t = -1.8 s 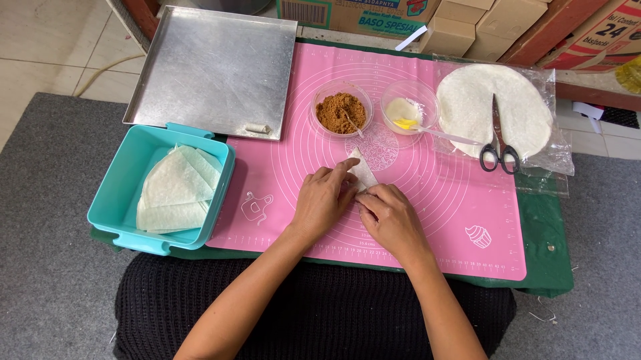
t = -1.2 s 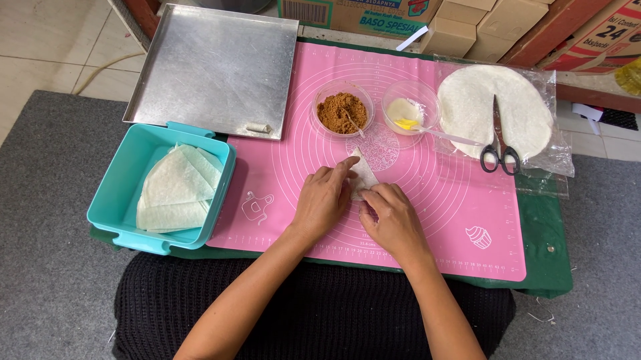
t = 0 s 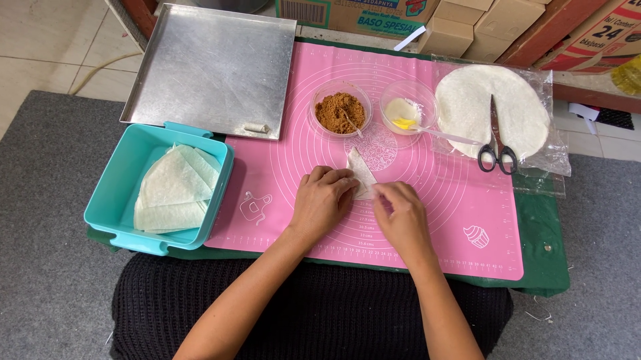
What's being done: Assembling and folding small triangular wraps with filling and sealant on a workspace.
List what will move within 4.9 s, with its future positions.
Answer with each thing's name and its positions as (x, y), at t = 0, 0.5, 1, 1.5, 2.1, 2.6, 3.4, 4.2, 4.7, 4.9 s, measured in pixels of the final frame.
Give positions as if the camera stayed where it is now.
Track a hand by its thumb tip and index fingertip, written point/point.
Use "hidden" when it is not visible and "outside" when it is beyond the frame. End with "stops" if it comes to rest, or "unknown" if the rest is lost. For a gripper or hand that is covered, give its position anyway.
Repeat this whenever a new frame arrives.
right hand: (374, 200)/(371, 193) (379, 195)/(383, 196) (369, 192)/(369, 193) (358, 193)/(358, 193) (362, 194)/(358, 188) (364, 198)/(359, 192) (369, 191)/(360, 176) (368, 188)/(363, 173) (367, 191)/(363, 178) (365, 190)/(362, 188)

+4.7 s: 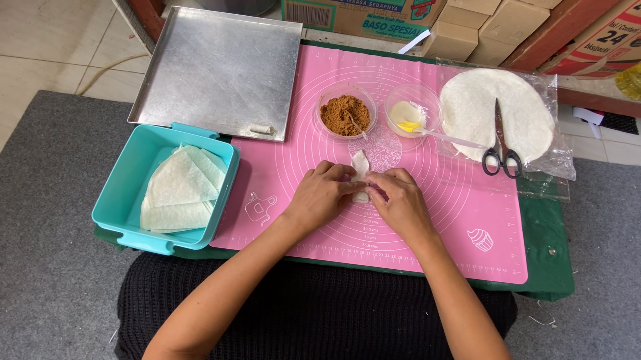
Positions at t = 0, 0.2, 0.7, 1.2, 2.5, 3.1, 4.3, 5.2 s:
right hand: (371, 192)/(367, 179) (370, 191)/(366, 189) (368, 202)/(363, 196) (368, 193)/(364, 190) (371, 193)/(364, 190) (367, 194)/(364, 192) (369, 188)/(366, 184) (367, 188)/(366, 187)

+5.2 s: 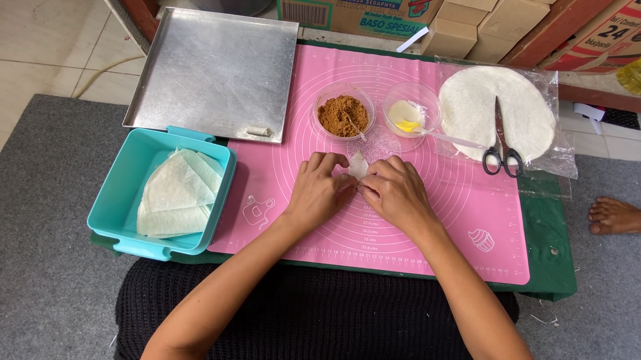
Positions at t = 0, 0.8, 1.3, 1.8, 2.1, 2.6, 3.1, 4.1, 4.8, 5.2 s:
left hand: (348, 189)/(351, 183) (350, 183)/(352, 179) (352, 183)/(353, 177) (352, 180)/(353, 176) (352, 179)/(353, 172) (354, 176)/(355, 171) (353, 175)/(354, 169) (351, 179)/(352, 175) (352, 175)/(351, 172) (353, 173)/(353, 168)
right hand: (366, 187)/(365, 186) (367, 183)/(365, 183) (367, 182)/(364, 177) (365, 181)/(364, 180) (365, 182)/(365, 178) (369, 178)/(367, 176) (365, 174)/(366, 172) (367, 181)/(366, 178) (363, 177)/(367, 175) (364, 175)/(365, 172)

